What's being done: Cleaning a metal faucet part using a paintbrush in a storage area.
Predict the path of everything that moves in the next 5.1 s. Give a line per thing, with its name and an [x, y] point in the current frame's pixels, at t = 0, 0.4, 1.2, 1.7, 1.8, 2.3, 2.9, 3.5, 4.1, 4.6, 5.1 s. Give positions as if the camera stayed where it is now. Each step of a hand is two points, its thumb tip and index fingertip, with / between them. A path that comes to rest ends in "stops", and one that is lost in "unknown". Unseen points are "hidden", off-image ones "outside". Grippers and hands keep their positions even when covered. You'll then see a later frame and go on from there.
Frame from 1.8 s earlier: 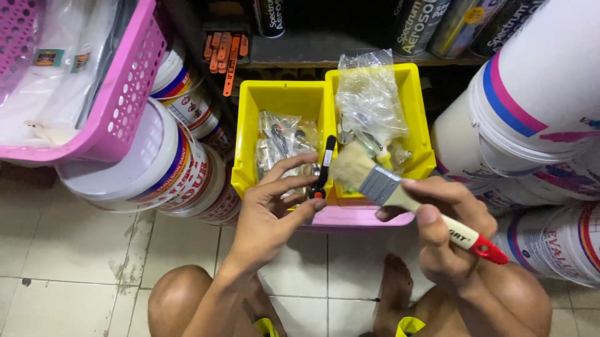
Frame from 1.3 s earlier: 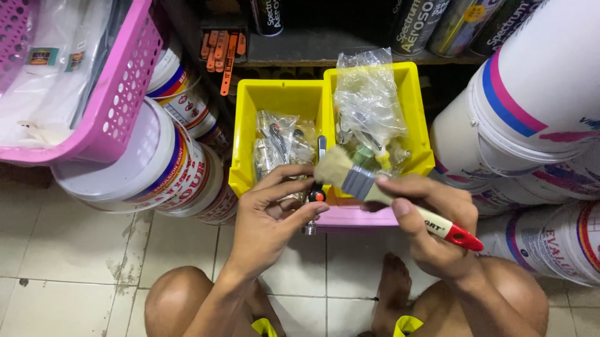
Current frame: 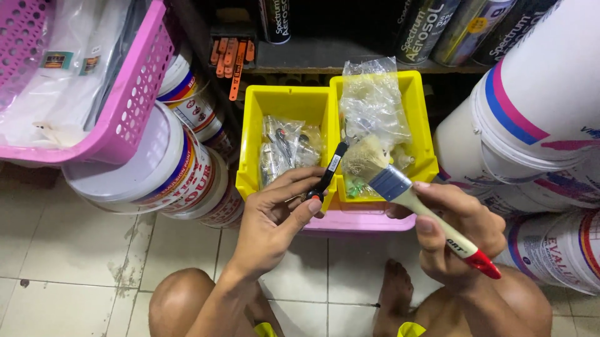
paintbrush with red-tipped handle: [414, 203] [390, 214] [372, 235] [412, 193] [398, 213] [392, 194] [382, 206] [405, 194] [422, 199] [376, 233] [396, 223]
metal faucet with black lever: [313, 194] [314, 195] [302, 193] [308, 194] [307, 195] [299, 202] [304, 213] [307, 218] [309, 197] stops
left hand: [317, 206]/[324, 180] [319, 211]/[323, 182] [304, 208]/[312, 170] [307, 209]/[327, 181] [309, 208]/[328, 180] [307, 205]/[333, 194] [316, 214]/[335, 211] [322, 214]/[331, 229] [312, 214]/[313, 178] [309, 207]/[313, 199] [310, 210]/[321, 198]
right hand: [423, 215]/[424, 186] [394, 223]/[387, 203] [372, 236]/[361, 216] [409, 198]/[404, 177] [400, 211]/[387, 190] [389, 202]/[377, 183] [390, 204]/[367, 193] [429, 182]/[398, 180] [438, 202]/[416, 185] [375, 238]/[365, 220] [400, 222]/[381, 208]

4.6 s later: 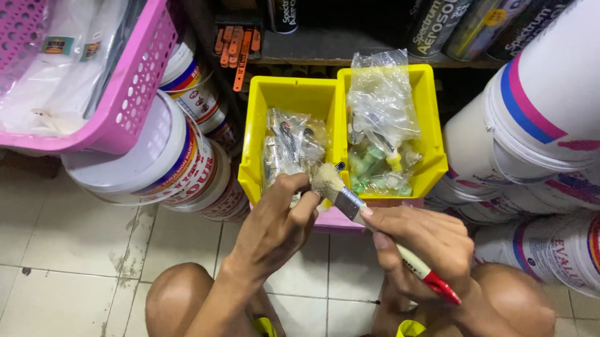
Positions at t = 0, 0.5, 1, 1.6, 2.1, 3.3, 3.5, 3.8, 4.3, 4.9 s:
paintbrush with red-tipped handle: [380, 230] [401, 220] [399, 238] [389, 242] [387, 240] [397, 223] [381, 250] [387, 233] [399, 220] [377, 218]
metal faucet with black lever: [307, 195] [310, 195] [314, 197] [315, 190] [317, 193] [315, 196] [314, 194] [312, 185] [312, 185] [303, 177]
left hand: [310, 202]/[314, 195] [311, 204]/[323, 193] [314, 211]/[328, 194] [313, 205]/[321, 187] [310, 207]/[314, 186] [318, 207]/[312, 185] [314, 212]/[310, 183] [314, 208]/[308, 175] [319, 210]/[311, 173] [305, 201]/[303, 172]
right hand: [378, 236]/[368, 217] [405, 220]/[385, 204] [398, 243]/[386, 222] [380, 248]/[375, 231] [381, 250]/[374, 227] [383, 232]/[373, 216] [375, 257]/[362, 243] [390, 242]/[372, 231] [407, 224]/[385, 216] [390, 221]/[372, 213]

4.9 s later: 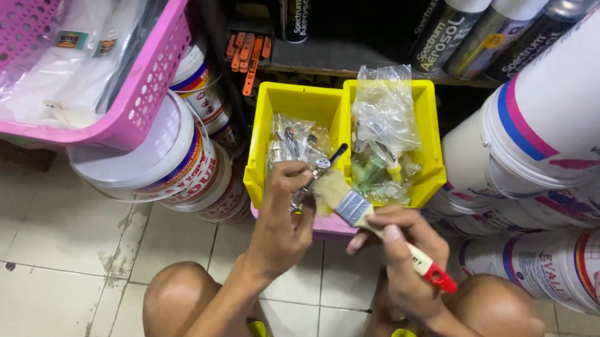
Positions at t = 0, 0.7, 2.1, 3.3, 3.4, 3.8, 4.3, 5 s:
paintbrush with red-tipped handle: [380, 226] [385, 223] [382, 258] [398, 240] [387, 239] [394, 239] stops
metal faucet with black lever: [310, 183] [305, 186] [315, 191] [322, 194] stops
left hand: [310, 206]/[312, 177] [311, 201]/[306, 181] [307, 194]/[303, 195] [319, 197]/[319, 189] [319, 196]/[319, 193] [318, 198]/[321, 192] [325, 202]/[323, 196] [315, 195]/[317, 189]
right hand: [392, 228]/[374, 220] [392, 229]/[380, 215] [385, 255]/[370, 245] [399, 247]/[384, 233] [383, 242]/[375, 231] [395, 240]/[380, 229] [389, 241]/[376, 230] [394, 241]/[380, 231]

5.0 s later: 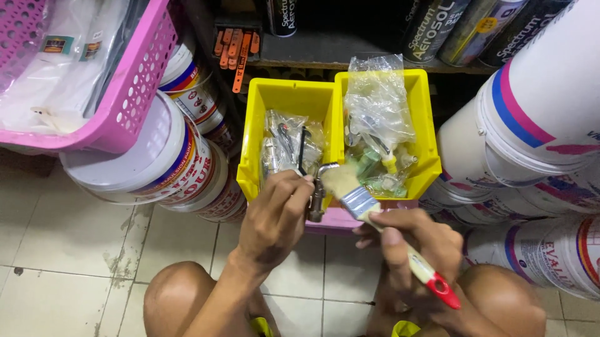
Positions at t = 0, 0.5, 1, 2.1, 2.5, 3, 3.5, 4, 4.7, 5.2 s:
paintbrush with red-tipped handle: [386, 231] [409, 216] [394, 209] [337, 244] [330, 248] [345, 245] [341, 241] [357, 230] [361, 221] [364, 217]
metal faucet with black lever: [315, 192] [308, 183] [299, 175] [298, 171] [305, 172] [303, 172] [301, 165] stops
left hand: [309, 190]/[310, 183] [305, 197]/[299, 167] [308, 186]/[304, 159] [275, 178]/[299, 146] [283, 184]/[304, 147] [282, 182]/[302, 148] [293, 185]/[298, 144] [294, 185]/[302, 143] stops
right hand: [388, 233]/[374, 223] [418, 219]/[403, 207] [394, 215]/[385, 203] [335, 249]/[328, 237] [328, 257]/[323, 243] [342, 247]/[336, 238] [341, 246]/[333, 236] [350, 240]/[345, 224] [358, 240]/[350, 221] [361, 233]/[354, 218]

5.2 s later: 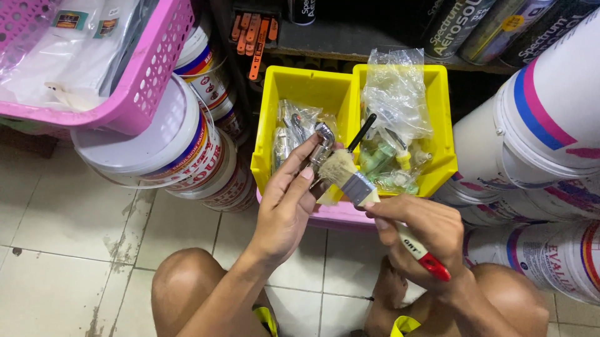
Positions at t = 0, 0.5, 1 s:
paintbrush with red-tipped handle: [381, 212] [428, 190] [401, 196]
metal faucet with black lever: [321, 154] [314, 167] [320, 170]
left hand: [311, 173]/[323, 135] [327, 184]/[322, 143] [319, 186]/[330, 155]
right hand: [377, 228]/[370, 213] [431, 197]/[429, 181] [396, 204]/[392, 188]

